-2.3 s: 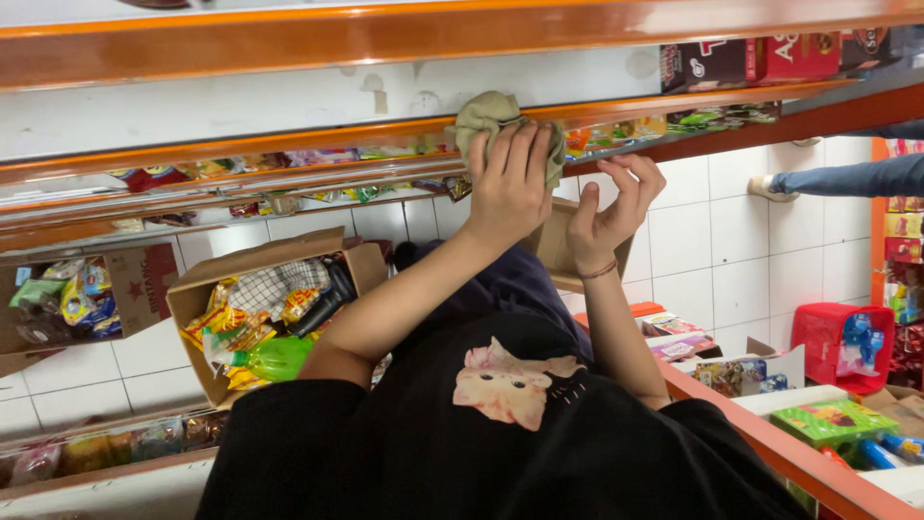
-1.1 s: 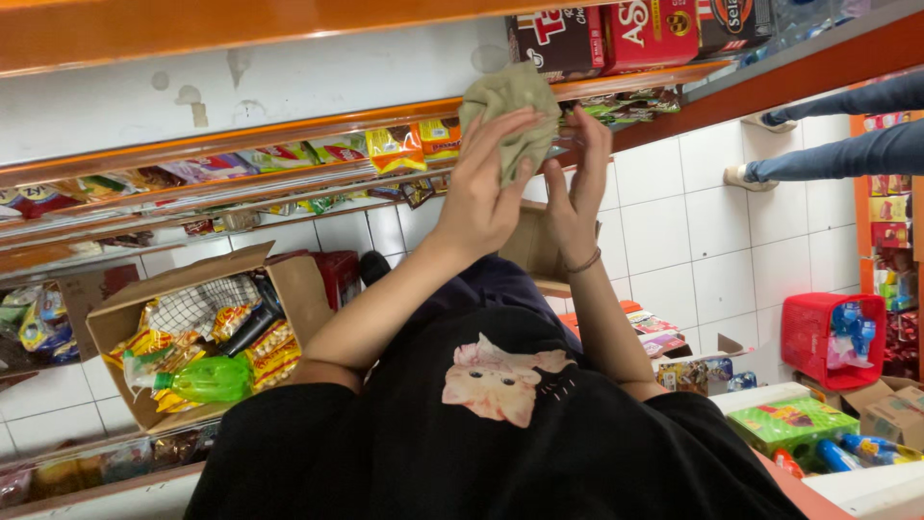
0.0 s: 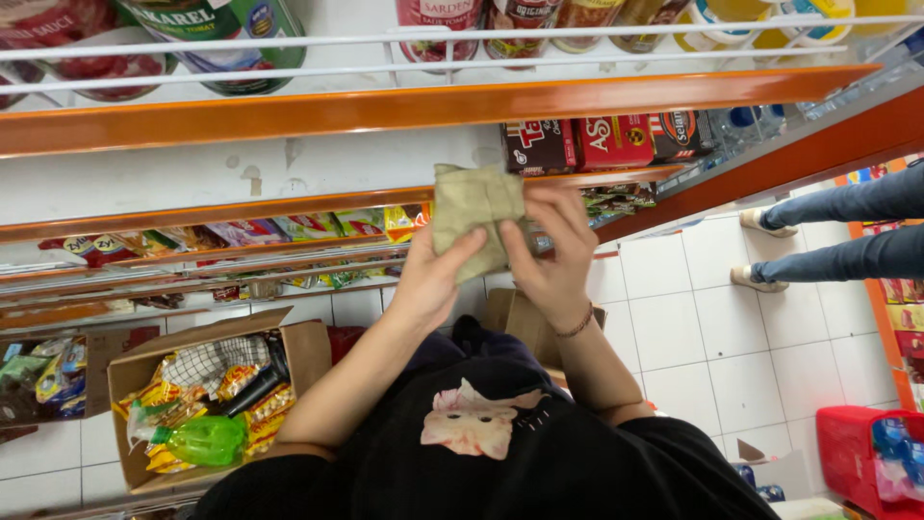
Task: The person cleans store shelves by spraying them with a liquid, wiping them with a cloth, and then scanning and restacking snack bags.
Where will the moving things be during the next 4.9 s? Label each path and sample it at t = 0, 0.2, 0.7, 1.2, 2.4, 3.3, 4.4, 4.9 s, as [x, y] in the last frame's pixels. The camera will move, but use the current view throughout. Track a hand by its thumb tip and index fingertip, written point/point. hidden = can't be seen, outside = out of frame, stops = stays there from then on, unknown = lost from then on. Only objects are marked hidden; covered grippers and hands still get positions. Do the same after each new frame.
olive green cloth: [476, 214] [364, 185] [479, 121] [253, 148] [712, 164] [285, 169] hidden hidden
left hand: [480, 232]/[482, 204] [388, 211]/[321, 170] [498, 147]/[505, 94] [301, 164]/[260, 126] [701, 202]/[751, 171] [290, 189]/[295, 148] unknown
right hand: [510, 223]/[524, 205] [564, 192]/[575, 165] [569, 192]/[578, 172] [566, 190]/[576, 166] [734, 227]/[758, 209] [356, 213]/[344, 195] unknown

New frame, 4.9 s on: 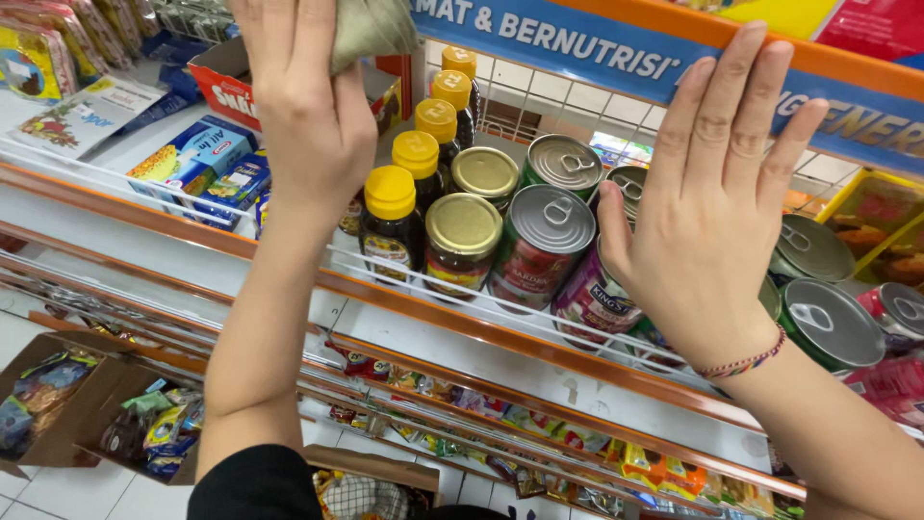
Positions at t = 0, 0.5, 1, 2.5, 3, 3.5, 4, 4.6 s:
olive green cloth: [368, 29] [308, 6] outside outside [551, 45] [838, 129] outside outside
left hand: [363, 54]/outside [301, 42]/outside [311, 26]/outside [321, 46]/outside [527, 107]/[613, 34] [821, 196]/outside outside outside
right hand: [607, 185]/[708, 64] [590, 189]/[693, 61] [602, 172]/[703, 51] [460, 167]/[483, 46] [704, 234]/[758, 158] [920, 340]/outside outside outside

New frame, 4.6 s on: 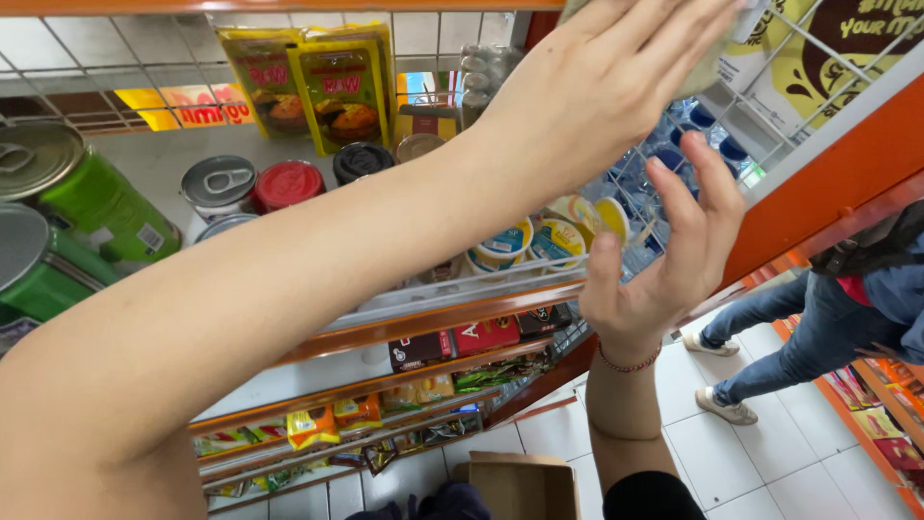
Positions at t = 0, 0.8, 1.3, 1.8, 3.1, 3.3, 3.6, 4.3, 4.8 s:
olive green cloth: [679, 43] outside outside outside outside stops
left hand: [641, 92]/[710, 1] outside outside outside outside outside outside outside outside
right hand: [610, 227]/[656, 167] [285, 491]/[274, 443] outside outside [224, 490]/[216, 475] [237, 495]/[230, 479] [214, 512]/[202, 500] outside outside

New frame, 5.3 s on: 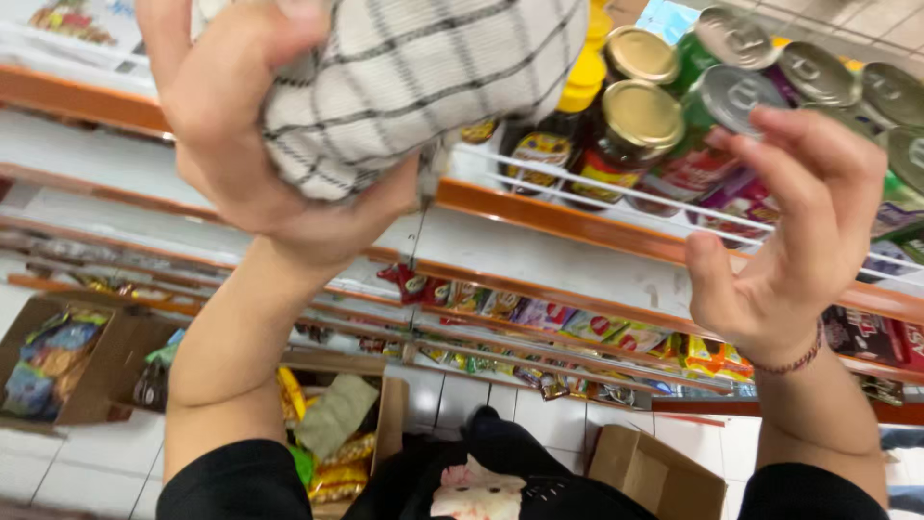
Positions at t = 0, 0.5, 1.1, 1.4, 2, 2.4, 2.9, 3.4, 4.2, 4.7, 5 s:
white checkered cloth: [419, 79] outside outside outside outside outside outside outside outside outside outside
left hand: [409, 115]/[325, 34] outside outside outside outside outside outside outside outside outside outside
right hand: [691, 219]/[746, 138] [734, 1]/outside [717, 5]/outside outside outside outside outside outside outside outside outside

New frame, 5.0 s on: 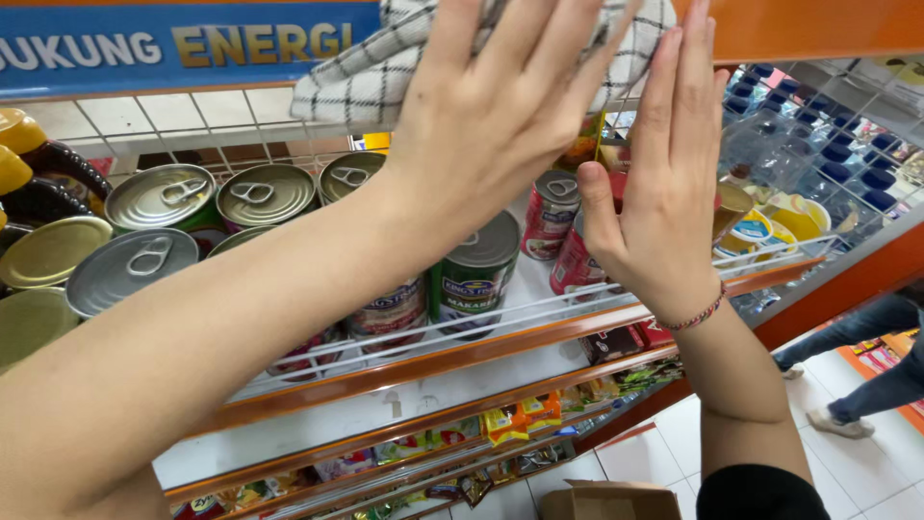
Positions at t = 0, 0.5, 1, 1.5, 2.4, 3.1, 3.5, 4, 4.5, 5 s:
white checkered cloth: [484, 55] [453, 60] [678, 55] [808, 40] [814, 68] [624, 82] [568, 81] [509, 144] [541, 359] [529, 374]
left hand: [535, 95]/[588, 1] [496, 89]/[540, 21] [731, 62]/[765, 20] [877, 65]/outside [885, 104]/outside [653, 93]/[701, 25] [551, 128]/[558, 37] [517, 170]/[518, 123] [573, 355]/[592, 337] [551, 373]/[569, 345]
right hand: [583, 156]/[676, 51] [685, 146]/[789, 46] [858, 121]/outside outside outside [884, 120]/outside [857, 103]/[923, 26] [887, 120]/outside [721, 323]/[726, 293] [685, 337]/[693, 307]

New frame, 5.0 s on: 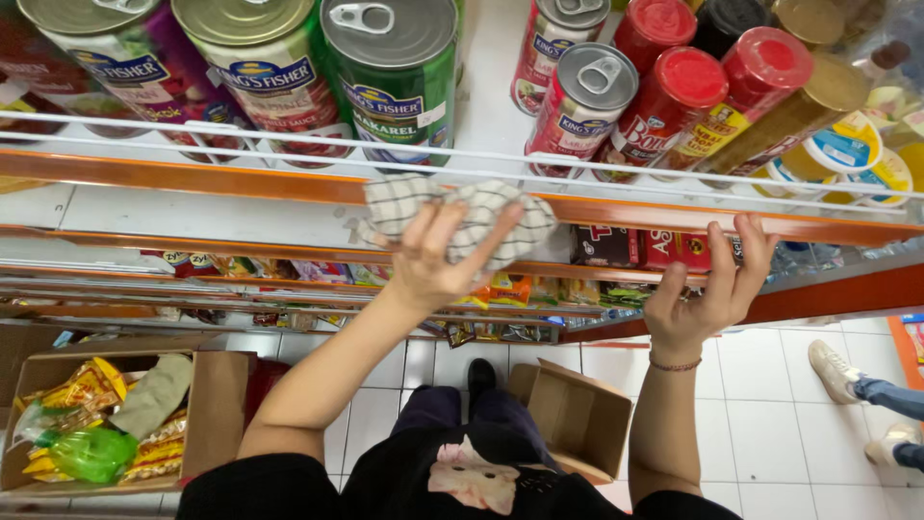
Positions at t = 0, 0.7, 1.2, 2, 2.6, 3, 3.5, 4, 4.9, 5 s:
white checkered cloth: [459, 224] [602, 233] [714, 247] [504, 242] [666, 263] [769, 248] [643, 238] [550, 240] [235, 225] [162, 216]
left hand: [489, 234]/[520, 207] [639, 240]/[686, 225] [729, 269]/[779, 248] [544, 229]/[569, 206] [745, 266]/[754, 245] [850, 272]/[848, 261] [693, 255]/[738, 236] [592, 242]/[623, 239] [278, 224]/[252, 200] [203, 229]/[138, 186]
right hand: [681, 258]/[712, 223] [738, 273]/[779, 245] [801, 303]/[845, 275] [688, 273]/[713, 256] [761, 315]/[798, 298] [782, 324]/[900, 344] [768, 305]/[852, 289] [676, 306]/[734, 269] [410, 292]/[409, 249] [375, 284]/[370, 239]

